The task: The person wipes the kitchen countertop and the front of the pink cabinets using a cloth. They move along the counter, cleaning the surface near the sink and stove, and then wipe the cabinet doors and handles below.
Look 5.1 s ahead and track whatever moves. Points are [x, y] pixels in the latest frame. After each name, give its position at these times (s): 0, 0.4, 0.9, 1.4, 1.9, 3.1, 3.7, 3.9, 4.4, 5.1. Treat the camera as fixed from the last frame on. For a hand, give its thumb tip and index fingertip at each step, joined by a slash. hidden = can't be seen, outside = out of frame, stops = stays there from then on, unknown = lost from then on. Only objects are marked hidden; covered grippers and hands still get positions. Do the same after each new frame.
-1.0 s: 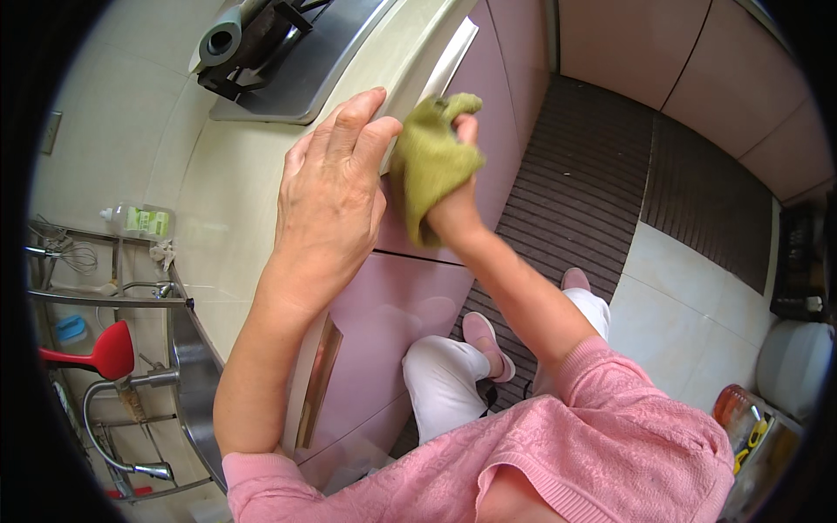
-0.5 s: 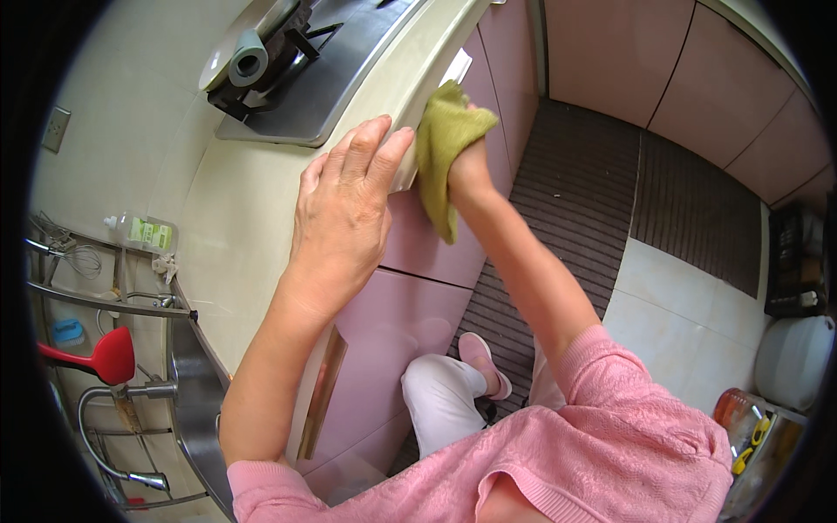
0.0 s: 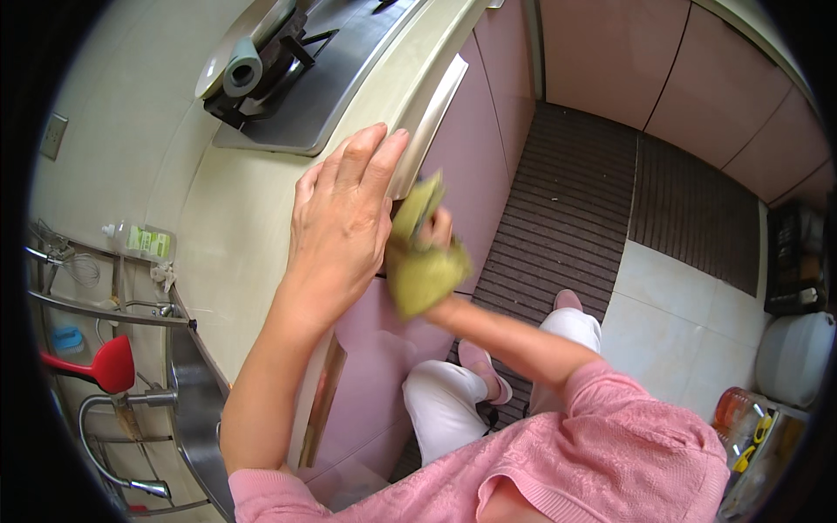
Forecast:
green and gray cleaning cloth: [422, 255] [509, 61] [426, 82] [399, 167] [470, 137] [452, 295] [580, 340] [589, 316] [619, 261] [619, 265]
left hand: [373, 200]/[402, 133] [386, 193]/[417, 119] [393, 196]/[387, 115] [366, 189]/[313, 97] [397, 176]/[352, 98] [375, 171]/[343, 111] [355, 153]/[329, 103] [346, 168]/[327, 110] [342, 204]/[333, 131] [357, 198]/[347, 135]
right hand: [390, 232]/[402, 201] [488, 29]/[498, 20] [412, 46]/[409, 39] [350, 243]/[322, 201] [481, 97]/[453, 84] [433, 272]/[449, 277] [560, 347]/[569, 346] [574, 315]/[578, 319] [589, 242]/[602, 245] [606, 272]/[608, 264]

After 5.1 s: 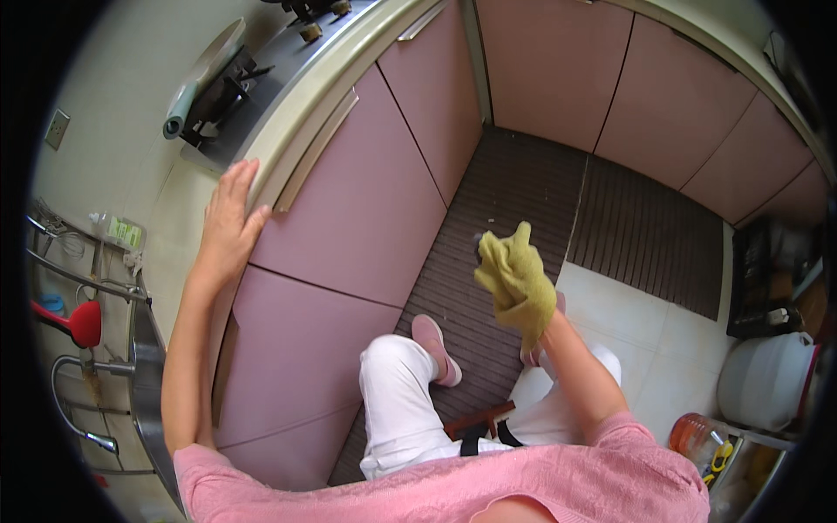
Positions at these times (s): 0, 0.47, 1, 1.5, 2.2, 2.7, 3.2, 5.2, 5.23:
green and gray cleaning cloth: [515, 281] [465, 148] [386, 51] [392, 117] [390, 149] [384, 185] [361, 156] [355, 68] [354, 70]
small wooden folding stool with black straps: [480, 425] [480, 425] hidden hidden hidden hidden hidden [475, 315] [477, 313]
left hand: [259, 210]/[254, 161] [268, 181]/[260, 160] [276, 193]/[258, 151] [273, 195]/[258, 151] [271, 194]/[259, 152] [274, 185]/[261, 147] [294, 187]/[294, 156] [348, 75]/[344, 52] [349, 75]/[345, 51]
right hand: [502, 288]/[501, 280] [439, 134]/[435, 128] [384, 18]/[385, 13] [378, 104]/[379, 92] [377, 130]/[380, 112] [385, 164]/[384, 155] [322, 182]/[323, 147] [455, 348]/[454, 343] [455, 344]/[455, 339]

